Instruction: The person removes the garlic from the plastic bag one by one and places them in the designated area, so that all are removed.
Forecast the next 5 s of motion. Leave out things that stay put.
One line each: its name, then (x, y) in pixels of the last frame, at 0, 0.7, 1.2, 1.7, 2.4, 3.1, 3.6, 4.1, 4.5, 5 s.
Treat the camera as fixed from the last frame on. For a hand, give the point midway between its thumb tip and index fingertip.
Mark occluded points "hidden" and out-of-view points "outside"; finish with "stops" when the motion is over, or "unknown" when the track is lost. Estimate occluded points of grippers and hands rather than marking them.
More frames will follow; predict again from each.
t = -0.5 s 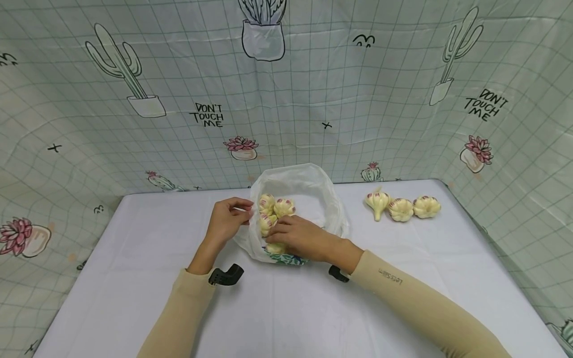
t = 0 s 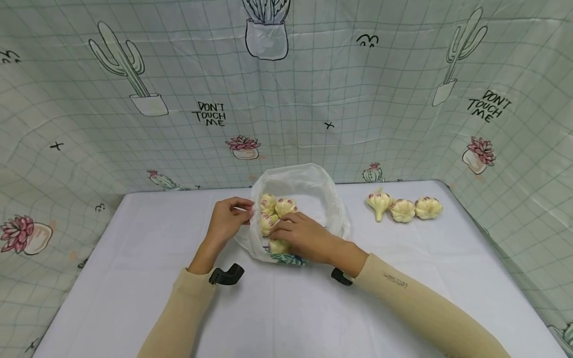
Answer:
garlic bulb: (278, 244) (300, 222) (324, 212) (350, 213) (378, 222) (385, 231) stops
right hand: (281, 242) (302, 223) (326, 214) (352, 214) (378, 223) (385, 231) (384, 230) (383, 228) (384, 227) (363, 222)

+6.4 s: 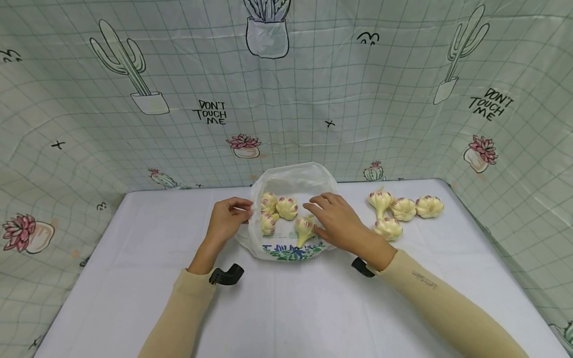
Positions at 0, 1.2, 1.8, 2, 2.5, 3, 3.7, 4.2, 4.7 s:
long-stemmed garlic bulb: (305, 230) (304, 230) (304, 228) (307, 225) (325, 218) (354, 218) (391, 224) (410, 227) (424, 231)
right hand: (310, 217) (305, 224) (305, 223) (308, 221) (329, 217) (357, 219) (395, 223) (412, 228) (425, 230)

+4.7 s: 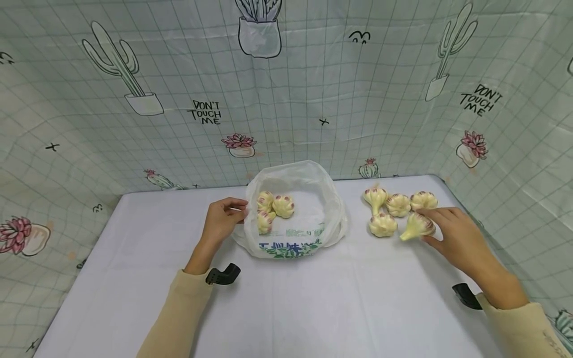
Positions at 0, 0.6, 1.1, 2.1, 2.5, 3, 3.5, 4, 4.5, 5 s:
right hand: (419, 226) (415, 225) (411, 222) (400, 217) (369, 215) (338, 212) (315, 208) (303, 206) (294, 204) (290, 203)

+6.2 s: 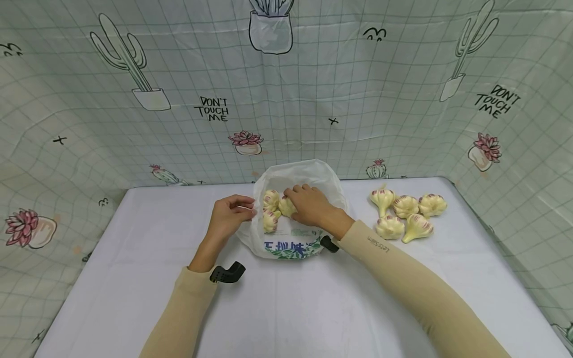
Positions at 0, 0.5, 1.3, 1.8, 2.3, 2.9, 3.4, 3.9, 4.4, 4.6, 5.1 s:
garlic bulb: (288, 206) (290, 211) (301, 205) (320, 204) (349, 204) (385, 215) (410, 223) (428, 227) (444, 233) (446, 235) (449, 235)
right hand: (290, 205) (290, 210) (302, 204) (321, 204) (350, 205) (385, 214) (409, 223) (426, 230) (443, 234) stops

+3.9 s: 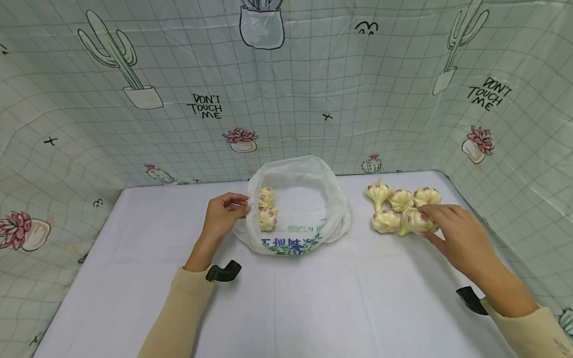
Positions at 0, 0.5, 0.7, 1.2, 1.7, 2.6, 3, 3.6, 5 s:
garlic bulb: (423, 221) (438, 226) stops
right hand: (421, 223) (438, 228) (441, 229) (442, 228) (439, 225) (423, 215) (377, 211) (322, 210) (270, 215)

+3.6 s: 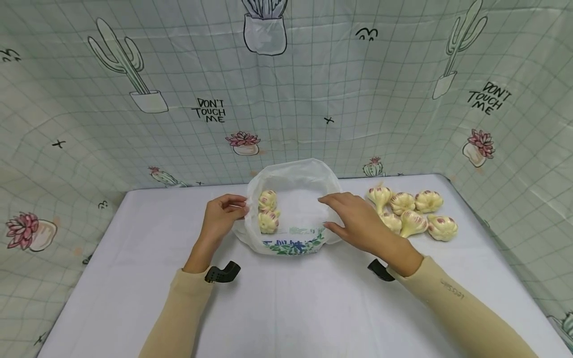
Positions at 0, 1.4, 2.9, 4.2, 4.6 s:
garlic bulb: (269, 222) (268, 223) (271, 226) (332, 212) (357, 217)
right hand: (323, 212) (272, 217) (276, 221) (339, 213) (363, 217)

